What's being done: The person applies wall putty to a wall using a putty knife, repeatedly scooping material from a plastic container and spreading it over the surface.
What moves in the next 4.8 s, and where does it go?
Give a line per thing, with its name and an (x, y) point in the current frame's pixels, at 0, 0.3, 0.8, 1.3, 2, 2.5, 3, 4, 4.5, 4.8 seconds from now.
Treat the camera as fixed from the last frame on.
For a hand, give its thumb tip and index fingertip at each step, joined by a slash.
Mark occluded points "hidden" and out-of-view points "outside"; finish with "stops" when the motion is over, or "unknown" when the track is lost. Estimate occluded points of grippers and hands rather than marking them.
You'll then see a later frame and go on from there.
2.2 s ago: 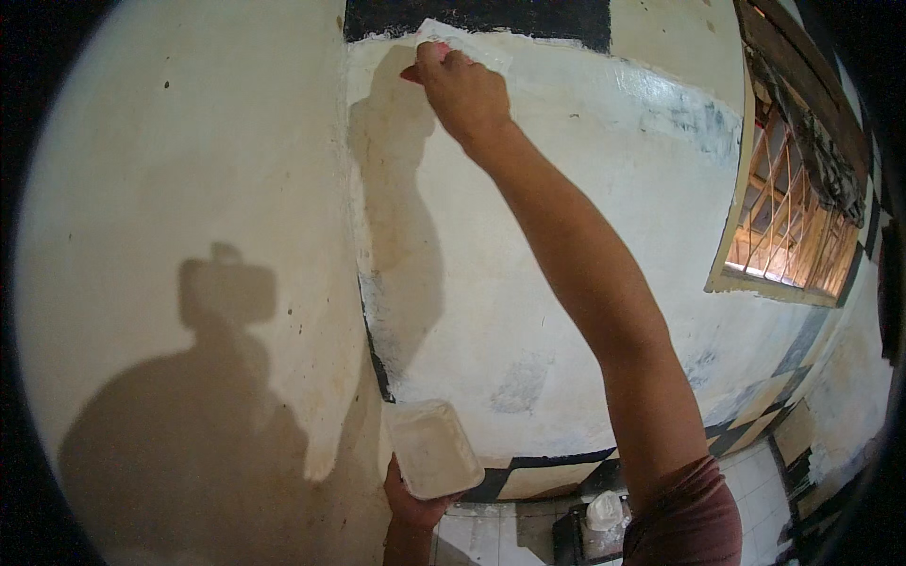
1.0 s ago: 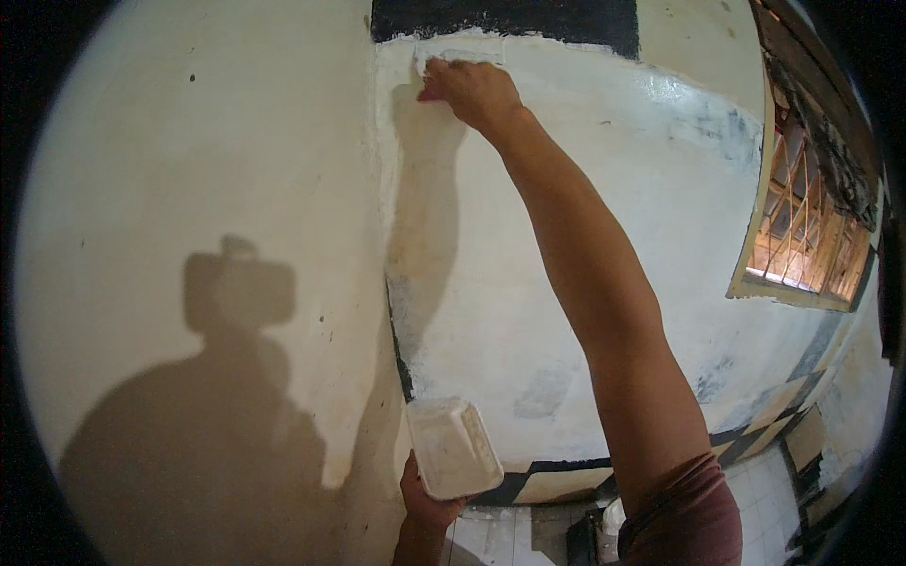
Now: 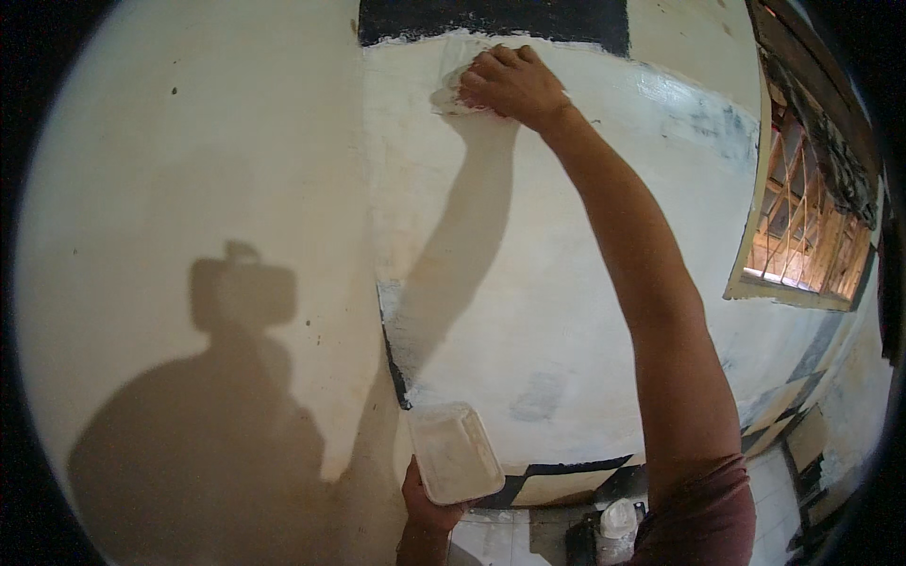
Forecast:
white plastic putty container: (456, 453) (485, 445) (543, 432) (561, 429) (559, 431) (541, 434) (534, 437) (506, 443) (522, 438) (532, 439)
red putty knife: (462, 79) (597, 92) (725, 186) (608, 392) (718, 213) (650, 145) (692, 166) (666, 126) (623, 145) (710, 163)
left hand: (413, 457)/(445, 435) (448, 448)/(481, 430) (511, 433)/(541, 417) (527, 427)/(558, 414) (524, 426)/(552, 414) (501, 432)/(533, 417) (496, 436)/(529, 420) (466, 443)/(504, 425) (484, 439)/(520, 423) (490, 439)/(526, 423)
right hand: (484, 96)/(467, 78) (617, 112)/(607, 90) (731, 210)/(735, 195) (627, 388)/(621, 388) (695, 227)/(702, 223) (652, 166)/(655, 156) (694, 188)/(697, 181) (661, 144)/(660, 130) (623, 179)/(623, 161) (685, 168)/(689, 156)

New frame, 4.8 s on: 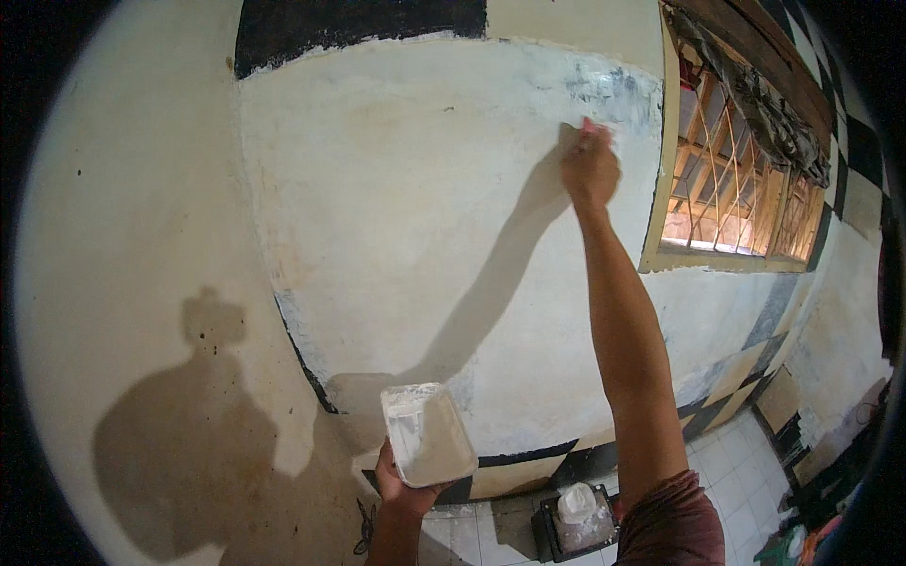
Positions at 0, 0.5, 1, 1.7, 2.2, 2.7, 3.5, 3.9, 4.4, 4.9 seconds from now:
white plastic putty container: (429, 434) (445, 426) (440, 430) (441, 430) (447, 427) (448, 426) (451, 428) (461, 423) (465, 426) (469, 436)
red putty knife: (593, 132) (465, 232) (476, 159) (568, 138) (577, 157) (542, 173) (399, 295) (517, 336) (517, 406) (540, 367)
left hand: (385, 436)/(421, 419) (404, 426)/(438, 409) (400, 429)/(434, 415) (402, 428)/(436, 413) (410, 425)/(443, 409) (408, 427)/(442, 410) (412, 429)/(443, 411) (419, 425)/(452, 407) (433, 426)/(457, 411) (431, 434)/(463, 419)
right hand: (564, 142)/(568, 128) (482, 253)/(477, 242) (484, 195)/(474, 175) (575, 168)/(573, 165) (586, 179)/(580, 176) (552, 203)/(537, 202) (438, 307)/(416, 292) (534, 346)/(529, 335) (540, 400)/(533, 404) (558, 364)/(553, 368)

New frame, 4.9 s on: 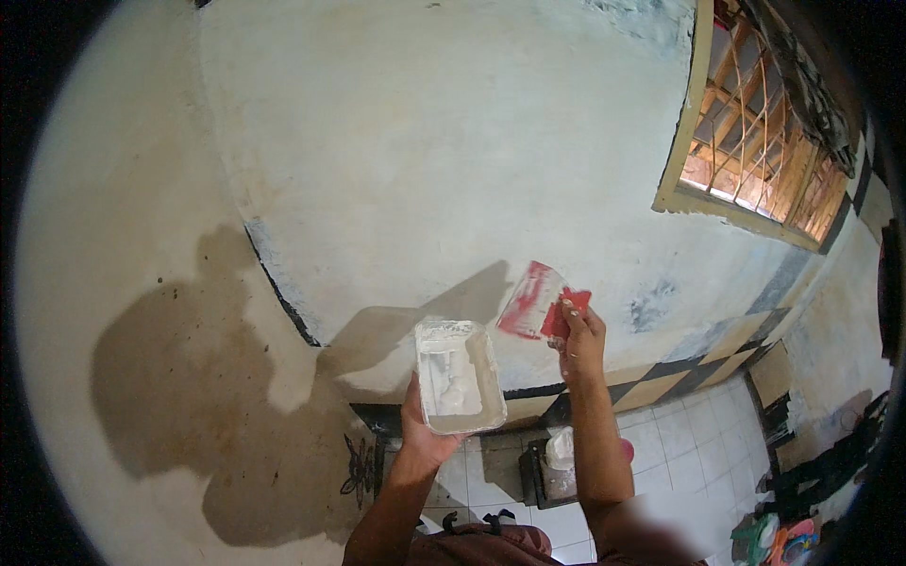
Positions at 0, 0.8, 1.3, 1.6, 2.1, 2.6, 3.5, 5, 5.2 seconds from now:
white plastic putty container: (459, 376) (455, 376) (452, 373) (453, 370) (466, 380) (466, 381) (459, 377) (434, 374) (427, 373)
red putty knife: (544, 304) (486, 357) (486, 373) (484, 374) (465, 363) (466, 364) (489, 365) (476, 336) (469, 340)
left hand: (417, 373)/(454, 356) (418, 370)/(455, 353) (409, 370)/(444, 355) (412, 366)/(448, 352) (424, 366)/(459, 354) (423, 367)/(460, 356) (415, 370)/(452, 357) (389, 370)/(430, 357) (382, 371)/(424, 356)
right hand: (564, 303)/(558, 307) (498, 335)/(497, 346) (497, 353)/(491, 361) (497, 354)/(488, 360) (479, 348)/(469, 354) (479, 345)/(470, 350) (504, 348)/(495, 334) (493, 339)/(506, 318) (492, 335)/(487, 329)

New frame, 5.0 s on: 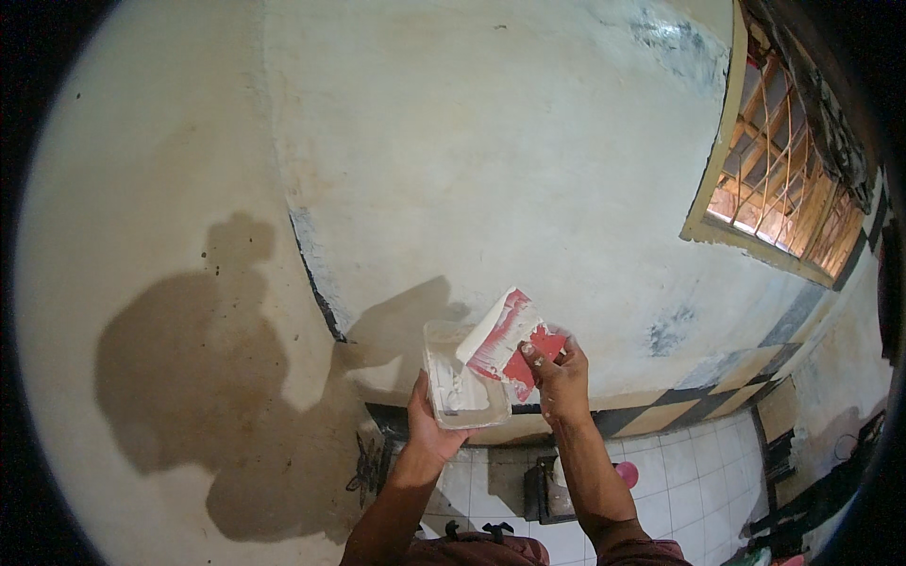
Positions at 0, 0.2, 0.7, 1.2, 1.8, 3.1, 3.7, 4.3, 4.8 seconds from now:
white plastic putty container: (464, 378) (458, 376) (423, 369) (384, 376) (366, 371) (355, 379) (345, 382) (350, 380) (355, 382)
red putty knife: (510, 344) (503, 347) (448, 246) outside (369, 24) outside (303, 52) outside outside
left hand: (421, 369)/(462, 361) (415, 370)/(456, 359) (379, 366)/(422, 352) (340, 373)/(383, 360) (326, 371)/(367, 357) (314, 379)/(351, 361) (306, 379)/(341, 363) (309, 379)/(345, 360) (315, 381)/(352, 365)
right hand: (527, 347)/(539, 329) (525, 343)/(521, 338) (469, 256)/(467, 247) outside (359, 65)/(360, 35) (295, 29)/(301, 7) (276, 97)/(282, 73) (293, 37)/(301, 17) (340, 36)/(337, 23)

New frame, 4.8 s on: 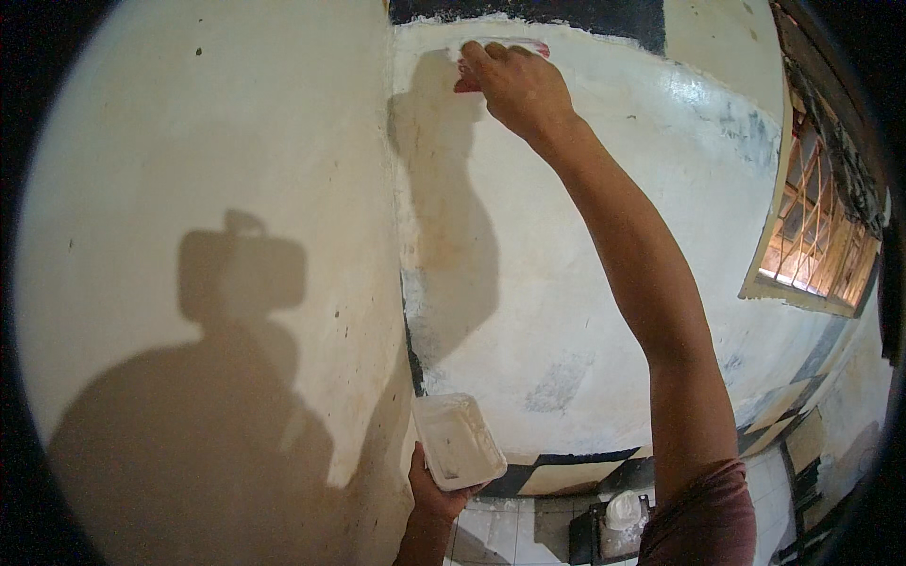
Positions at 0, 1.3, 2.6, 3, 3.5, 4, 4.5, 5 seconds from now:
white plastic putty container: (460, 441) (465, 447) (468, 449) (471, 450) (483, 444) (493, 442) stops
red putty knife: (495, 57) (546, 105) (627, 90) (456, 80) (595, 180) (594, 185) (600, 118) (602, 109)
left hand: (419, 441)/(454, 424) (423, 445)/(460, 429) (427, 448)/(464, 433) (432, 448)/(468, 432) (441, 439)/(480, 425) (456, 440)/(492, 426) stops
right hand: (479, 94)/(477, 79) (557, 144)/(540, 122) (610, 109)/(620, 91) (472, 103)/(467, 87) (601, 203)/(586, 176) (615, 202)/(591, 169) (597, 137)/(582, 122) (601, 145)/(583, 113)

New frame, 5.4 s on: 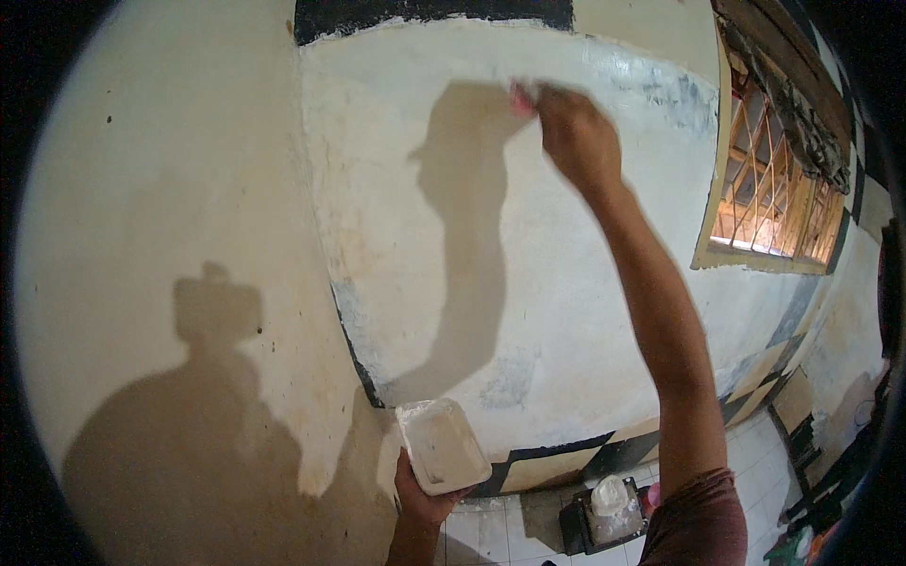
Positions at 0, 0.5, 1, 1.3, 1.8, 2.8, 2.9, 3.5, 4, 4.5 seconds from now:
white plastic putty container: (443, 446) (454, 446) (459, 448) (459, 451) (439, 455) (427, 451) (427, 451) (417, 451) stops
red putty knife: (525, 98) (520, 148) (506, 170) (615, 113) (478, 91) (382, 184) (370, 121) (341, 149) (372, 180) (396, 234)
left hand: (406, 446)/(441, 428) (411, 449)/(447, 431) (418, 449)/(456, 432) (417, 451)/(456, 433) (399, 456)/(436, 438) (385, 455)/(421, 434) (381, 456)/(416, 433) stops
right hand: (549, 113)/(530, 93) (529, 167)/(515, 151) (523, 197)/(504, 170) (608, 124)/(611, 107) (469, 114)/(474, 105) (384, 206)/(365, 179) (367, 152)/(352, 134) (341, 185)/(318, 160) (381, 194)/(359, 176) (396, 263)/(376, 238)

